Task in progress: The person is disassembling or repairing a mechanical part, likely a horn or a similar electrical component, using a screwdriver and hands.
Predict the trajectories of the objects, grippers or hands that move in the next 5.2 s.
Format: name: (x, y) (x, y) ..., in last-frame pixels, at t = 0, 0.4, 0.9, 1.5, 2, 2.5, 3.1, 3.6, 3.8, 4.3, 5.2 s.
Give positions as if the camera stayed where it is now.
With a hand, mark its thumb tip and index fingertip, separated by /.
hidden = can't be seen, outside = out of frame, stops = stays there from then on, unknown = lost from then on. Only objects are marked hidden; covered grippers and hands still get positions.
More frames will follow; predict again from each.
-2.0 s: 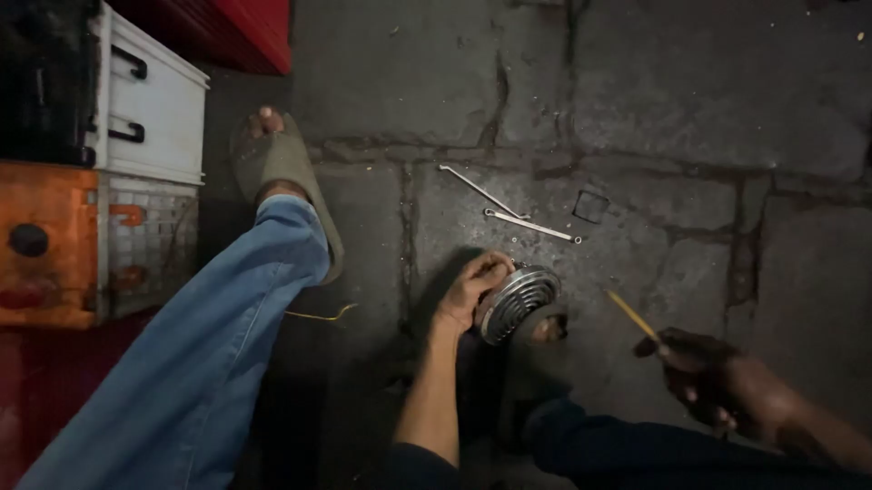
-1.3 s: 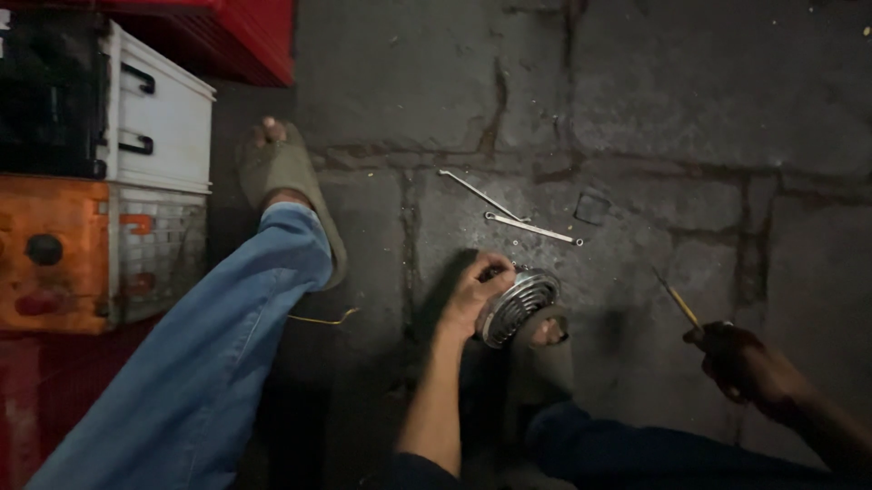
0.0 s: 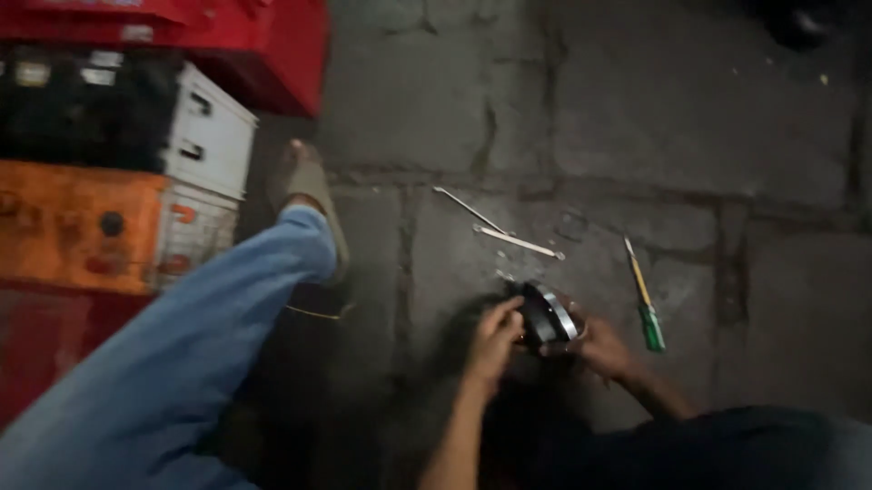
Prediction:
round horn with chrome grille: (546, 317) (528, 345) (538, 321) (552, 322) (551, 325) (551, 324) (546, 324) (546, 322) (541, 330) (491, 329) (519, 338)
left hand: (520, 314)/(522, 301) (529, 360)/(533, 328) (556, 351)/(525, 299) (572, 346)/(534, 302) (573, 350)/(535, 300) (569, 350)/(535, 302) (561, 351)/(541, 302) (565, 350)/(544, 301) (550, 335)/(536, 300) (479, 310)/(485, 294) (520, 343)/(508, 299)
right hand: (542, 348)/(545, 297) (557, 371)/(531, 348) (541, 304)/(544, 301) (559, 306)/(558, 302) (556, 308)/(558, 305) (557, 306)/(559, 307) (557, 309)/(562, 307) (570, 312)/(569, 301) (594, 331)/(594, 327) (504, 410)/(502, 398) (546, 306)/(551, 304)

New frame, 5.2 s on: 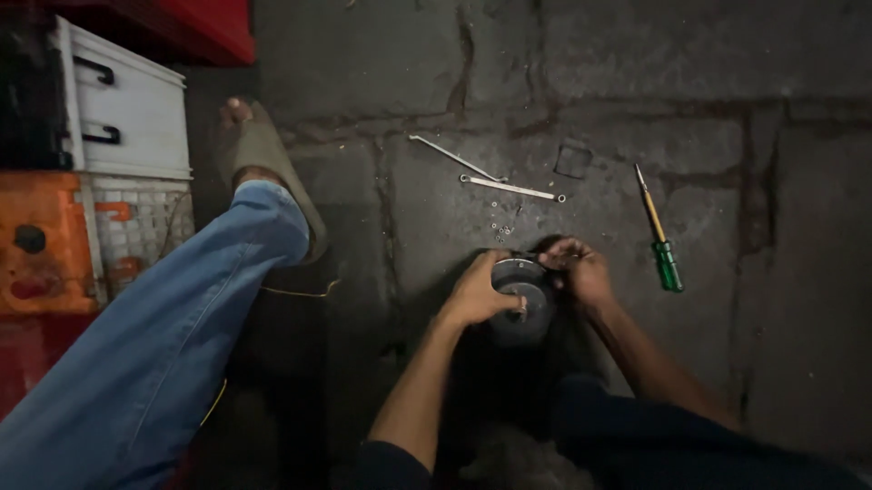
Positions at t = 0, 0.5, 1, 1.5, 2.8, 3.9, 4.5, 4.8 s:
small short silver spanner: (534, 256) (541, 270) hidden hidden (542, 268) stops
right hand: (550, 255)/(555, 253) (557, 267)/(557, 270) (554, 233)/(549, 233) (550, 231)/(556, 226) (561, 263)/(564, 264) (562, 259)/(574, 256) (505, 250)/(505, 240) (561, 265)/(570, 259)

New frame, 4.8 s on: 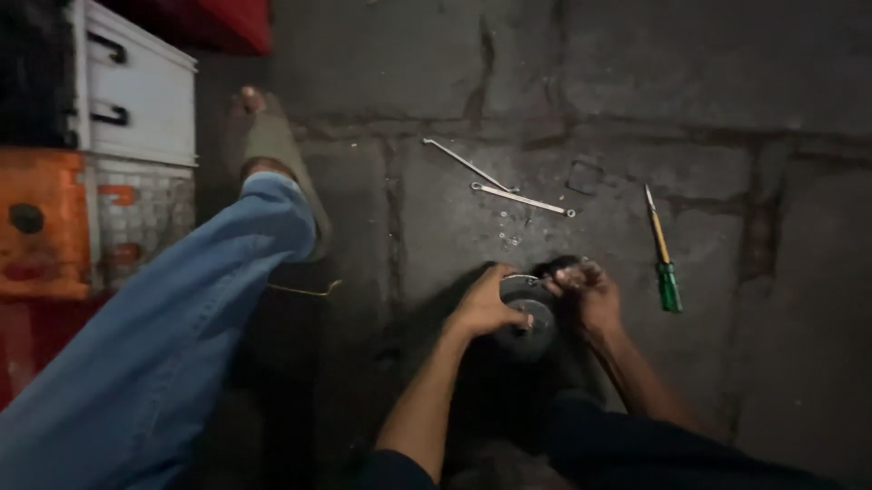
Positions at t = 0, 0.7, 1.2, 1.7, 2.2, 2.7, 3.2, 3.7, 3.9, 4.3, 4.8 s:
round horn with chrome grille: (525, 317) (524, 315) (522, 317) (527, 313) (524, 315) (524, 315) (515, 301) stops
small short silver spanner: (548, 279) (545, 277) (543, 276) (547, 279) (552, 283) hidden hidden hidden (561, 297) (547, 294) (550, 283)
left hand: (528, 325)/(516, 273) (526, 324)/(515, 274) (527, 324)/(515, 273) (526, 320)/(514, 269) (523, 324)/(515, 277) (524, 325)/(514, 274) (546, 311)/(511, 246) (544, 314)/(504, 261) (543, 311)/(505, 259) (542, 311)/(502, 258) (544, 319)/(513, 262)
right hand: (564, 275)/(573, 269) (499, 272)/(500, 260) (566, 263)/(567, 257) (565, 261)/(570, 252) (544, 289)/(545, 283) (550, 285)/(549, 273) (586, 274)/(580, 272) (600, 282)/(586, 295) (563, 310)/(560, 292) (555, 305)/(553, 287) (572, 287)/(564, 271)

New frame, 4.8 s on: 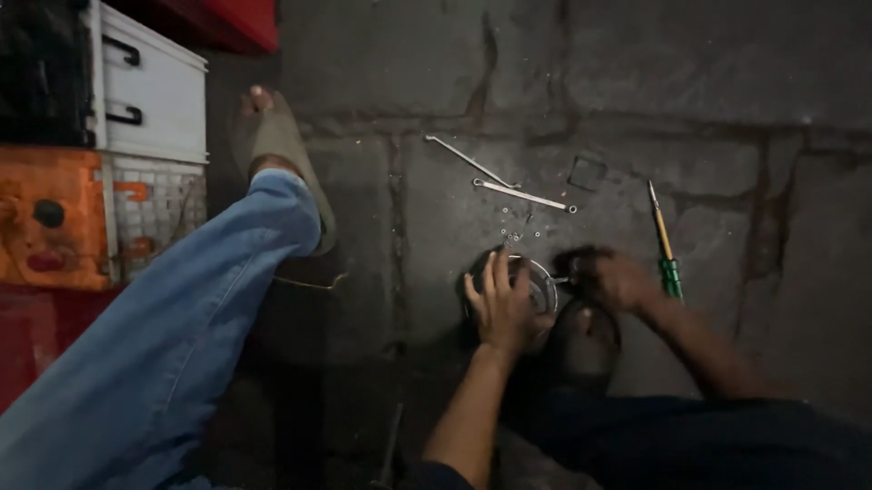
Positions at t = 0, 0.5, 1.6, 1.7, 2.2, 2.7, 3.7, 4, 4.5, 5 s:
left hand: (555, 315)/(525, 259) (553, 308)/(520, 251) (552, 313)/(535, 276) (548, 323)/(541, 259) (559, 310)/(525, 254) (549, 323)/(539, 261) (544, 330)/(545, 265) (548, 325)/(551, 258) (523, 304)/(535, 274) (520, 271)/(501, 246)
right hand: (583, 284)/(574, 269) (586, 287)/(593, 274) (560, 266)/(561, 264) (569, 270)/(567, 263) (576, 300)/(559, 292) (563, 261)/(558, 251) (583, 279)/(578, 271) (583, 277)/(573, 275) (584, 284)/(582, 287) (575, 269)/(571, 269)

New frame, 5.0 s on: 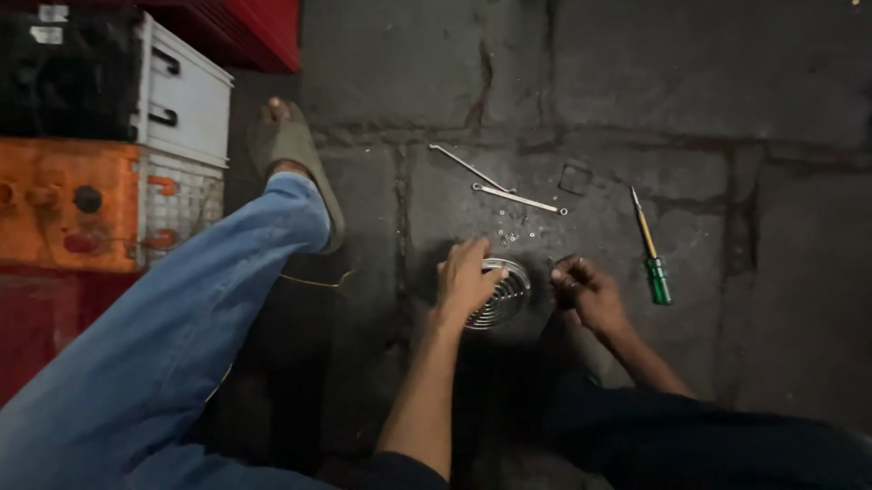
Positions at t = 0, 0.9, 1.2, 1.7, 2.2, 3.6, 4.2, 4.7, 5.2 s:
round horn with chrome grille: (495, 293) (444, 298) (443, 299) (442, 302) (442, 297) (466, 294) (505, 306) stops
left hand: (506, 271)/(489, 249) (431, 284)/(426, 268) (433, 284)/(433, 260) (431, 284)/(434, 263) (434, 284)/(439, 264) (473, 282)/(471, 256) (522, 309)/(516, 278) stops
right hand: (557, 272)/(554, 272) (528, 334)/(519, 335) (514, 298)/(516, 298) (541, 339)/(534, 329) (524, 235)/(521, 238) (582, 232)/(573, 232) (539, 264)/(527, 260) (538, 268)/(522, 261) (525, 273)/(515, 266)

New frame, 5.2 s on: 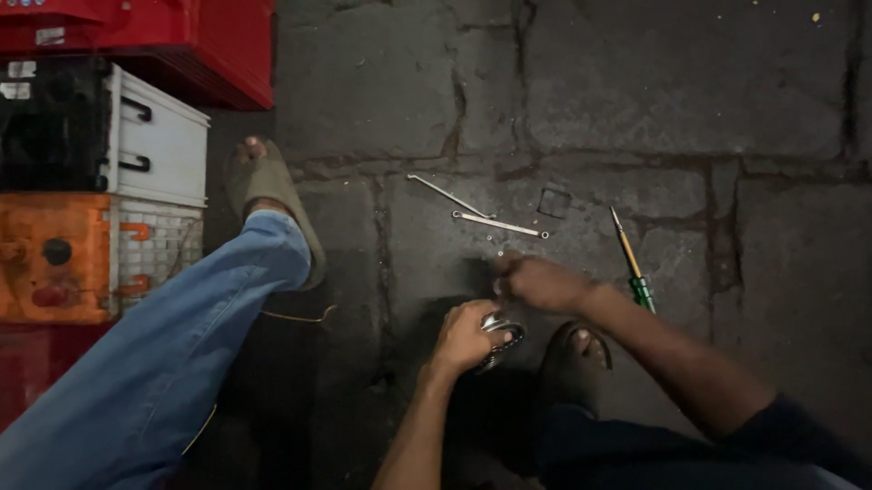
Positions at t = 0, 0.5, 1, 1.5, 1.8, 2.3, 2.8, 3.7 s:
green-handled screwdriver with yellow shaft: (632, 265) (632, 262) (760, 276) (535, 355) (545, 365) (552, 364) (555, 351) (557, 368)
left hand: (509, 337)/(498, 307) (488, 311)/(474, 295) (498, 309)/(479, 295) (493, 312)/(479, 303) (495, 313)/(479, 301) (497, 316)/(483, 306) (500, 315)/(488, 298) (508, 330)/(486, 279)
right hand: (509, 301)/(499, 293) (618, 276)/(657, 265) (803, 278)/(788, 260) (558, 372)/(555, 378) (563, 375)/(558, 387) (561, 387)/(578, 394) (582, 361)/(576, 382) (584, 374)/(571, 383)

